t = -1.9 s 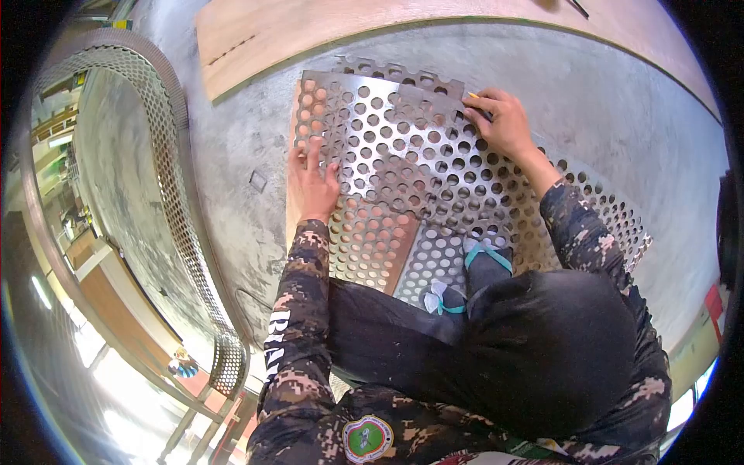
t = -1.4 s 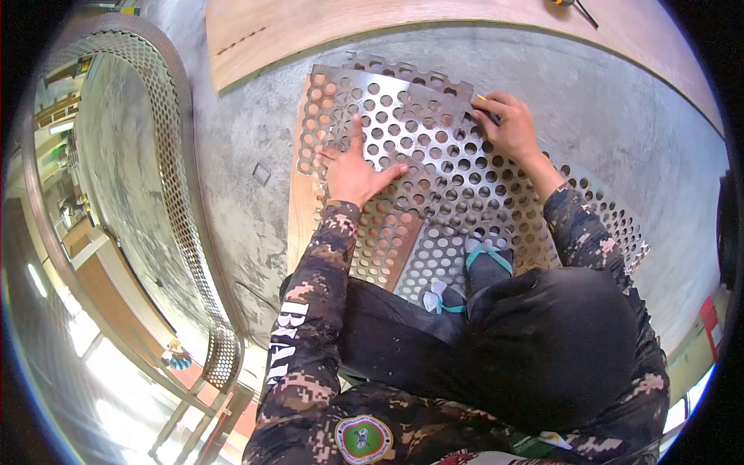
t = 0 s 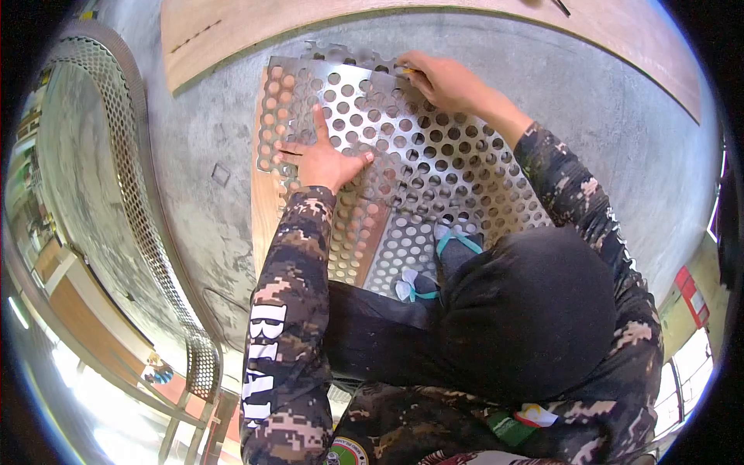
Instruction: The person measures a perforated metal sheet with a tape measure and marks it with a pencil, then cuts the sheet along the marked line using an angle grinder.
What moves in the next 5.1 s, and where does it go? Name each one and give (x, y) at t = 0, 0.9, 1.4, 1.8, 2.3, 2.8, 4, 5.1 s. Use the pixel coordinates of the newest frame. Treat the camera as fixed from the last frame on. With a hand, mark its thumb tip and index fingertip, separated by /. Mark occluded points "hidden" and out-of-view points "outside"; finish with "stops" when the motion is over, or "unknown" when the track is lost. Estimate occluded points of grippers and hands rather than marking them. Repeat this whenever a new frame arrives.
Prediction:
short yellow pencil: (407, 71) (408, 76) (393, 70) (438, 72) (430, 80) (429, 83) (361, 62) (321, 54)
right hand: (414, 77)/(400, 63) (415, 73)/(409, 69) (400, 72)/(396, 67) (444, 77)/(435, 70) (434, 83)/(426, 77) (441, 84)/(433, 77) (364, 63)/(358, 58) (327, 53)/(322, 50)

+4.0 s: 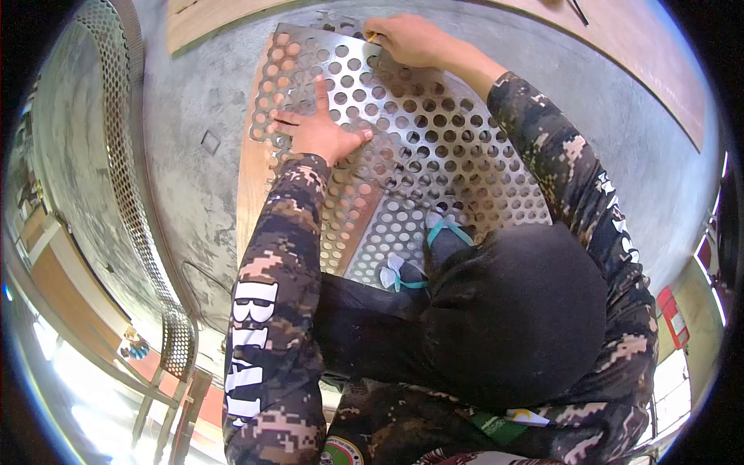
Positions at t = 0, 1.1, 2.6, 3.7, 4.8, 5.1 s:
short yellow pencil: (372, 37) (332, 24) (310, 18) hidden (391, 47) (426, 72)
right hand: (375, 38)/(369, 34) (338, 24)/(333, 21) (308, 17)/(311, 13) (310, 15)/(316, 13) (399, 45)/(392, 42) (438, 74)/(430, 68)

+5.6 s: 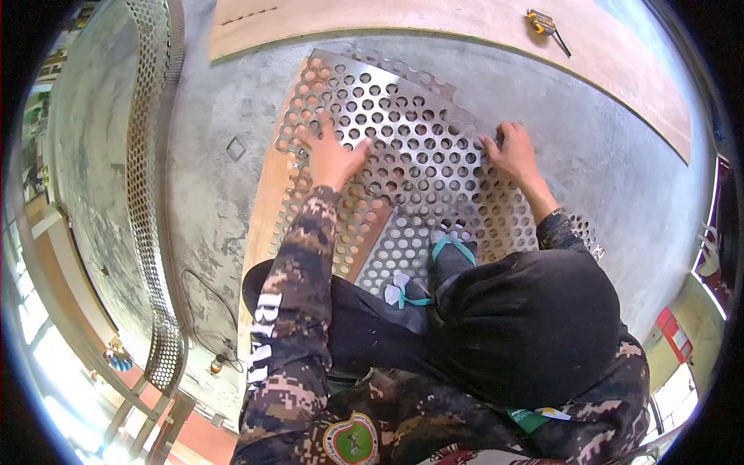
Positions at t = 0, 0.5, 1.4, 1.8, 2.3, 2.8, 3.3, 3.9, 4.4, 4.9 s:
short perforated metal strip: (453, 165) (556, 103) (634, 137) (492, 108) stops
short yellow pencil: hidden hidden hidden hidden hidden hidden (233, 190) (237, 148) hidden hidden
left hand: (370, 144)/(318, 114) (320, 165)/(285, 165) (275, 212)/(267, 204) (288, 216)/(287, 208) (287, 260)/(274, 252) (294, 279)/(279, 292) (291, 278)/(276, 291) (307, 329)/(294, 336) (302, 331)/(291, 337) (292, 334)/(286, 336)
right hand: (484, 138)/(500, 134) (623, 73)/(630, 86) (583, 188)/(574, 177) outside (315, 206)/(306, 203) (267, 205)/(269, 199) (236, 201)/(220, 179) (222, 153)/(222, 151) unknown

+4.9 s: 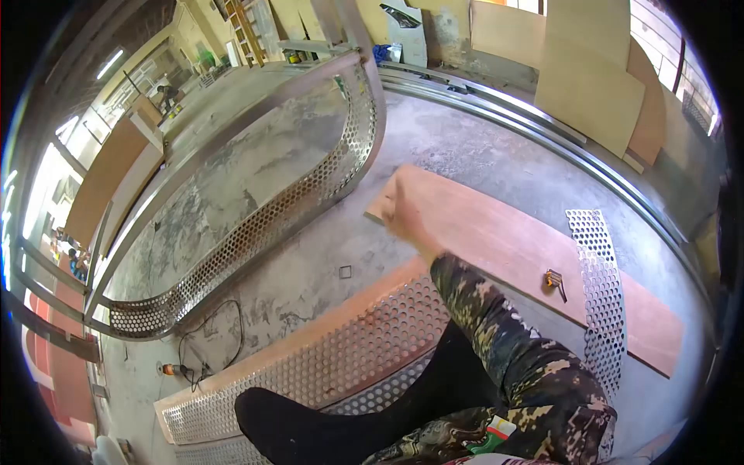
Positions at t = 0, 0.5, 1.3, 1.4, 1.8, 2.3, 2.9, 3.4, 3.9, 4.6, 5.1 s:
orange and black angle grinder: (170, 370) (170, 370) (173, 364) (179, 362) (211, 353) (208, 353) (291, 279) (423, 309) (483, 289) (529, 306) (538, 295)
left hand: (288, 397)/(277, 397) (244, 398)/(240, 400) (205, 353)/(207, 355) (217, 349)/(217, 349) (230, 339)/(231, 352) (222, 340)/(216, 348) (303, 323)/(286, 290) (459, 351)/(434, 324) (497, 333)/(471, 300) (433, 332)/(435, 300) (351, 342)/(333, 324)
right hand: (389, 213)/(402, 181) (412, 268)/(410, 254) (583, 391)/(590, 386) (577, 398)/(584, 393) (572, 404)/(576, 401) (595, 399)/(596, 397) (389, 338)/(385, 338) (461, 284)/(434, 296) (495, 268)/(472, 282) (534, 282)/(543, 274) (565, 262)/(573, 253)

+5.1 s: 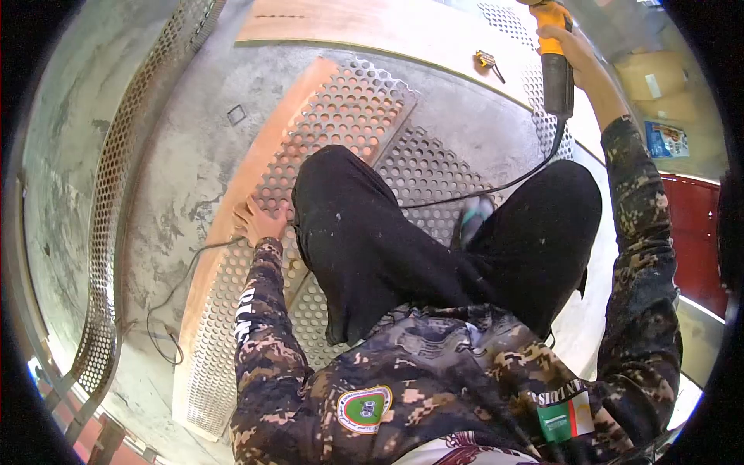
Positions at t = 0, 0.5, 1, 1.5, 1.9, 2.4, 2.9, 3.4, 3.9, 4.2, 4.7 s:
orange and black angle grinder: (555, 49) (508, 52) (473, 92) (469, 99) (467, 101) (466, 101) (465, 101) (463, 100) stops
left hand: (279, 205)/(248, 196) (269, 210)/(244, 204) stops
right hand: (539, 31)/(540, 26) (496, 54)/(494, 32) (468, 99)/(461, 71) (464, 106)/(457, 81) (463, 109)/(456, 82) (462, 109)/(456, 81) (462, 109)/(454, 81) stops

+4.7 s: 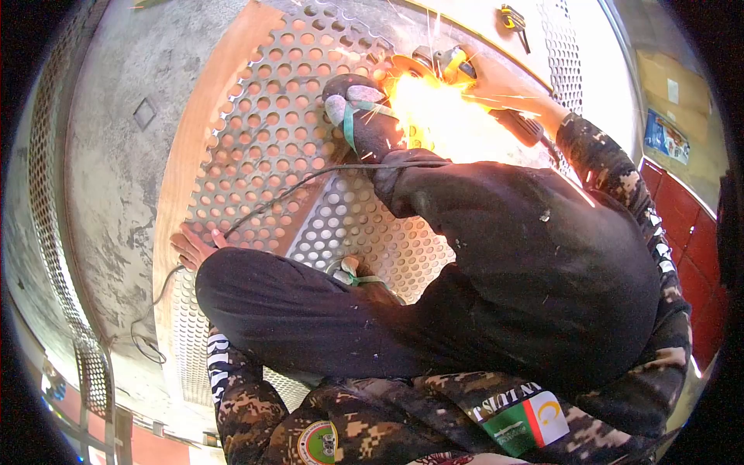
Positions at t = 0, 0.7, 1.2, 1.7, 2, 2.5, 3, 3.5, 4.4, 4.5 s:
orange and black angle grinder: (471, 80) (467, 75) (466, 75) (462, 68) (462, 70) (457, 67) (452, 64) (453, 65) (450, 61) (448, 60)
right hand: (468, 92)/(459, 48) (461, 85)/(454, 40) (459, 91)/(454, 49) (454, 82)/(452, 32) (455, 83)/(450, 35) unknown

